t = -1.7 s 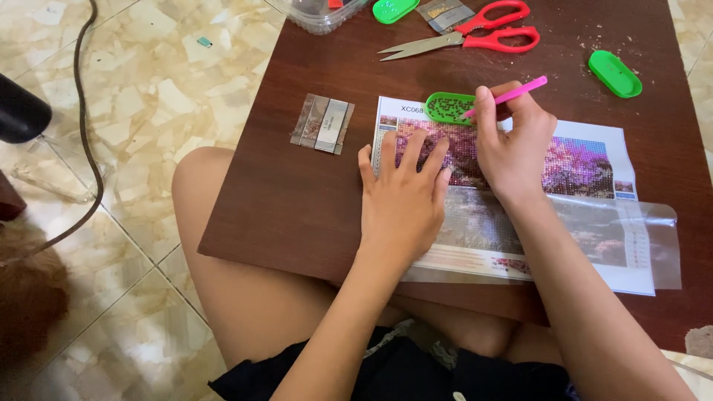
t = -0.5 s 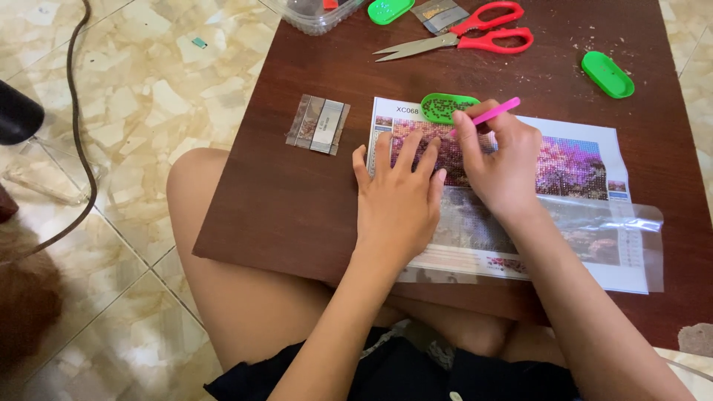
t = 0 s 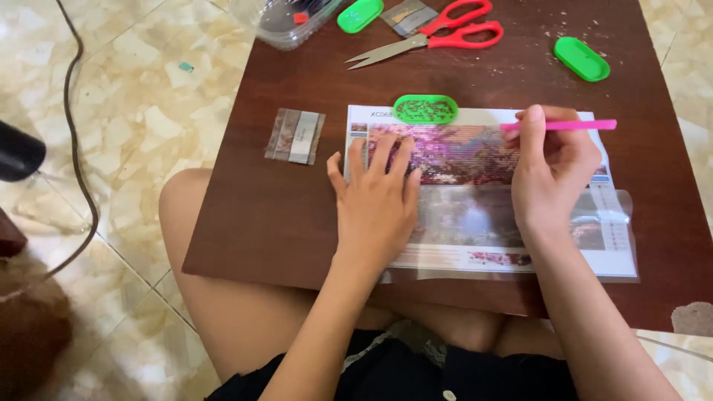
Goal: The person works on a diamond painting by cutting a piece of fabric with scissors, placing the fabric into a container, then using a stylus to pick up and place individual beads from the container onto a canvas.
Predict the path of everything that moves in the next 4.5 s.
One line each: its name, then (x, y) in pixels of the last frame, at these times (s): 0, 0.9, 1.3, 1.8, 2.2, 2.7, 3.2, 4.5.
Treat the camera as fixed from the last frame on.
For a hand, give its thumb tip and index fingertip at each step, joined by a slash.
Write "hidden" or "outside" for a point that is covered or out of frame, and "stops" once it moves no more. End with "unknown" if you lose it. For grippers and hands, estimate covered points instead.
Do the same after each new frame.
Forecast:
pink stylus pen: (557, 126) (573, 128) (530, 115) (478, 90) (475, 93) (473, 93) (463, 110) (436, 103)
left hand: (415, 172)/(408, 143) (434, 169)/(410, 129) (411, 174)/(384, 136) (414, 175)/(379, 135) (413, 176)/(378, 134) (412, 177)/(378, 135) (413, 177)/(378, 136) (410, 178)/(381, 143)
right hand: (538, 107)/(522, 119) (550, 108)/(530, 122) (508, 103)/(496, 119) (456, 82)/(453, 101) (451, 83)/(451, 104) (450, 85)/(448, 103) (436, 102)/(433, 115) (407, 107)/(404, 122)

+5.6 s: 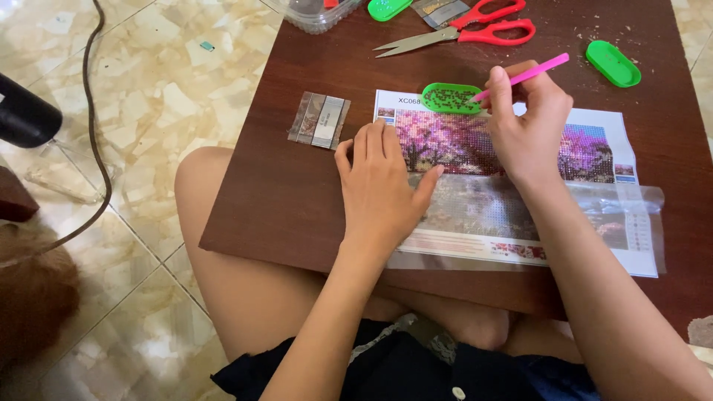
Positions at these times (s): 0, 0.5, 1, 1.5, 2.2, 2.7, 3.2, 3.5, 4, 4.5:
pink stylus pen: (520, 77) (476, 114) (468, 118) (505, 82) (512, 89) (504, 120) (528, 100) (533, 98) (527, 101) (517, 105)
green tray with dark beads: (452, 98) (452, 98) (452, 98) (452, 98) (464, 95) (459, 126) stops
left hand: (439, 165)/(392, 130) (435, 173)/(395, 142) (433, 173)/(394, 143) (435, 168)/(419, 134) (437, 169)/(424, 135) (437, 168)/(418, 134) stops
right hand: (497, 67)/(490, 86) (453, 106)/(446, 123) (442, 114)/(442, 126) (465, 103)/(477, 80) (465, 112)/(483, 89) (466, 146)/(476, 120) (511, 90)/(492, 91) (506, 90)/(495, 114) (501, 95)/(492, 122) (491, 98)/(478, 120)

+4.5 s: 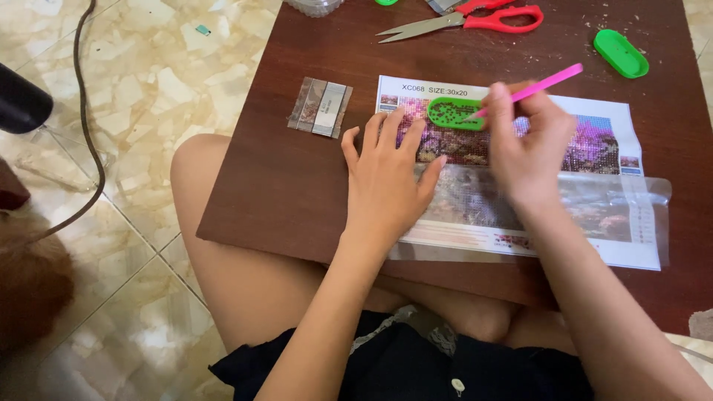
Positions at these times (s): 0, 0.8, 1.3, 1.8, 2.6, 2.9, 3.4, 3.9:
pink stylus pen: (526, 92) (500, 102) (491, 100) (559, 83) (510, 86) (516, 85) (462, 102) (454, 103)
left hand: (440, 158)/(421, 124) (439, 158)/(430, 128) (440, 159)/(430, 130) (441, 160)/(438, 132) (435, 162)/(406, 126) (436, 166)/(397, 139) stops
right hand: (499, 84)/(485, 108) (471, 98)/(464, 122) (464, 100)/(461, 113) (530, 71)/(507, 93) (484, 82)/(475, 102) (489, 76)/(475, 99) (434, 101)/(432, 111) (424, 105)/(427, 119)

